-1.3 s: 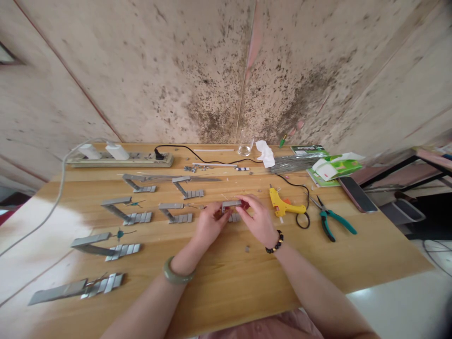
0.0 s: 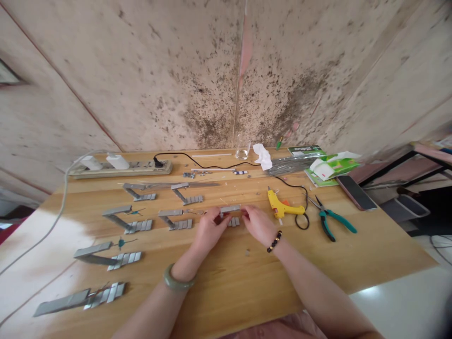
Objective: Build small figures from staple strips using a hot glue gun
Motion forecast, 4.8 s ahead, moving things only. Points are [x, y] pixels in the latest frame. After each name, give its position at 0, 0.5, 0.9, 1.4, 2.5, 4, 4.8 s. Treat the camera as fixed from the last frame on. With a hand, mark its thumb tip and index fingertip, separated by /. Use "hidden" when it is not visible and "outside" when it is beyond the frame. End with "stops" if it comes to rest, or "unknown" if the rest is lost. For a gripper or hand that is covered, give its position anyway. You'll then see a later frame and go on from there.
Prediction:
right hand: [245, 216]/[241, 212] [236, 222]/[240, 231] [224, 256]/[233, 261] [212, 317]/[221, 305] [332, 202]/[325, 213] [244, 220]/[246, 223] [259, 231]/[253, 231]

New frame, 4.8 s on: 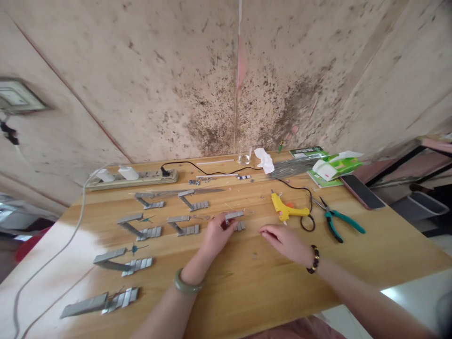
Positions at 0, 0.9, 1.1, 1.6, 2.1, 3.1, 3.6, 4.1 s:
left hand: [236, 222]/[235, 219] [236, 222]/[234, 213] [236, 221]/[233, 214] [239, 222]/[233, 211] [228, 242]/[216, 218] [210, 246]/[219, 230] [200, 256]/[213, 240] [208, 248]/[212, 249]

